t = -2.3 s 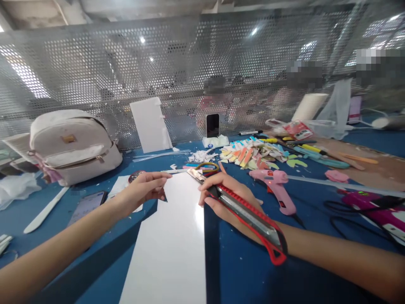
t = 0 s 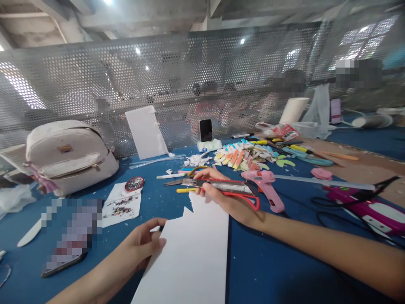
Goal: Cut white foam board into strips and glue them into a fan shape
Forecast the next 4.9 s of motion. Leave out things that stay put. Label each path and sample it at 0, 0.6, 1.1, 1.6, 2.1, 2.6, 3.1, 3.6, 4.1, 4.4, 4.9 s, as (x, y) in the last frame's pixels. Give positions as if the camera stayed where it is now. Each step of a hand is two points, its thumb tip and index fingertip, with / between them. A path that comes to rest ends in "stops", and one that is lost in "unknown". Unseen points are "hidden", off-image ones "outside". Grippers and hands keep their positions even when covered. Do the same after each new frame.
large notched white foam board: (193, 252) (193, 253) (192, 252) (194, 254) (175, 264) (176, 261) (190, 253) stops
red utility knife: (225, 187) (223, 192) (235, 189) (232, 189) (230, 188) (232, 196) (229, 223) (223, 229) (223, 228) (224, 228) (220, 235)
left hand: (173, 236)/(171, 222) (173, 241)/(170, 222) (171, 249)/(168, 227) (168, 253)/(172, 230) (145, 241)/(157, 223) (155, 233)/(164, 229) (173, 249)/(184, 239) (175, 252)/(184, 244) stops
right hand: (203, 183)/(197, 181) (199, 194)/(194, 183) (200, 187)/(203, 194) unknown

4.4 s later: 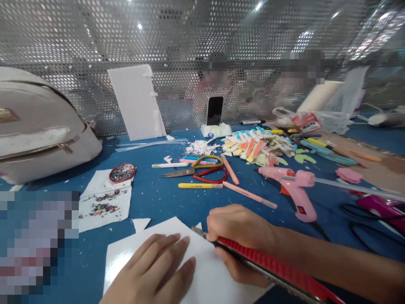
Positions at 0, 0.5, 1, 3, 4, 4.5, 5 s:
large notched white foam board: (204, 274) (201, 277) (202, 277) (196, 294) (181, 283) (172, 273) (199, 244)
red utility knife: (266, 266) (259, 276) (261, 278) hidden hidden hidden (271, 199)
left hand: (180, 277)/(190, 263) (179, 277)/(190, 263) (182, 278)/(191, 264) (170, 284)/(192, 275) (199, 234)/(195, 222) (202, 223)/(197, 219) (164, 195)/(159, 195)
right hand: (222, 250)/(221, 250) (219, 254)/(218, 257) (222, 257)/(221, 262) unknown

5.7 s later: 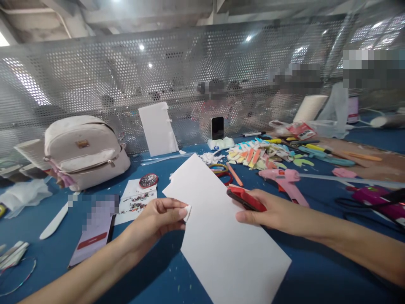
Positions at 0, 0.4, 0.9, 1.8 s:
large notched white foam board: (225, 236) (236, 246) (257, 235) (245, 235)
red utility knife: (247, 199) (268, 217) (281, 199) (260, 200)
small white foam scrap: (188, 212) (199, 243) (163, 209) (153, 168)
left hand: (191, 211)/(190, 210) (200, 233)/(196, 232) (162, 209)/(163, 206) (169, 177)/(168, 176)
right hand: (231, 215)/(224, 200) (252, 239)/(246, 226) (262, 212)/(274, 219) (244, 210)/(240, 200)

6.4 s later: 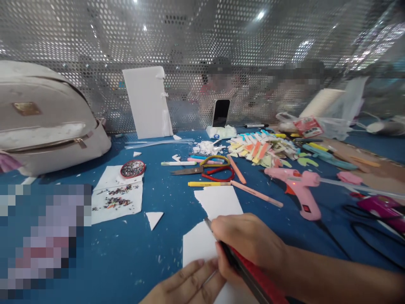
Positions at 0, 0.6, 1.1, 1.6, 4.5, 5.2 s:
large notched white foam board: (209, 241) (207, 251) (208, 254) (207, 256) (223, 255) (219, 272)
red utility knife: (248, 272) outside outside outside (323, 272) outside
left hand: outside/(221, 277) outside/(234, 303) outside outside outside outside
right hand: (224, 242)/(222, 248) (219, 257)/(225, 264) (221, 258)/(224, 264) (221, 266)/(228, 277) (250, 247)/(241, 245) (225, 264)/(223, 259)

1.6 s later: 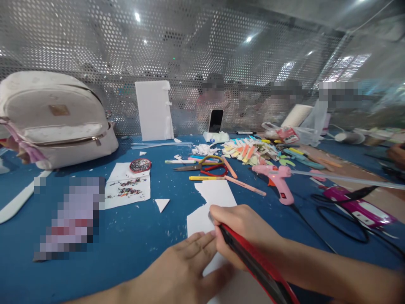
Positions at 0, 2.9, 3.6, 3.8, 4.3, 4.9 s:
large notched white foam board: (208, 228) (220, 230) (217, 240) (215, 241) (209, 238) (207, 238)
red utility knife: (253, 260) (284, 221) (270, 252) (261, 246) (252, 253) (252, 259)
left hand: (222, 285)/(233, 262) (215, 287)/(232, 270) outside/(236, 275) outside/(239, 277) outside/(240, 282) outside/(240, 285)
right hand: (219, 229)/(225, 233) (239, 215)/(233, 213) (222, 228)/(220, 225) (218, 229)/(218, 225) (217, 236)/(221, 231) (215, 237)/(223, 235)

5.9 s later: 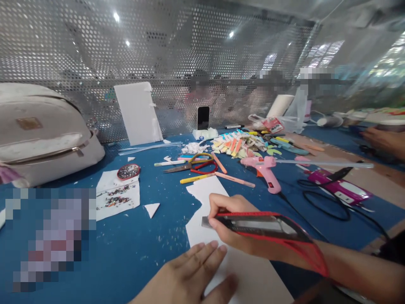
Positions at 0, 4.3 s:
red utility knife: (263, 228) (268, 220)
left hand: (224, 298)/(233, 271) (214, 296)/(218, 258)
right hand: (214, 220)/(220, 222) (231, 223)/(221, 218)

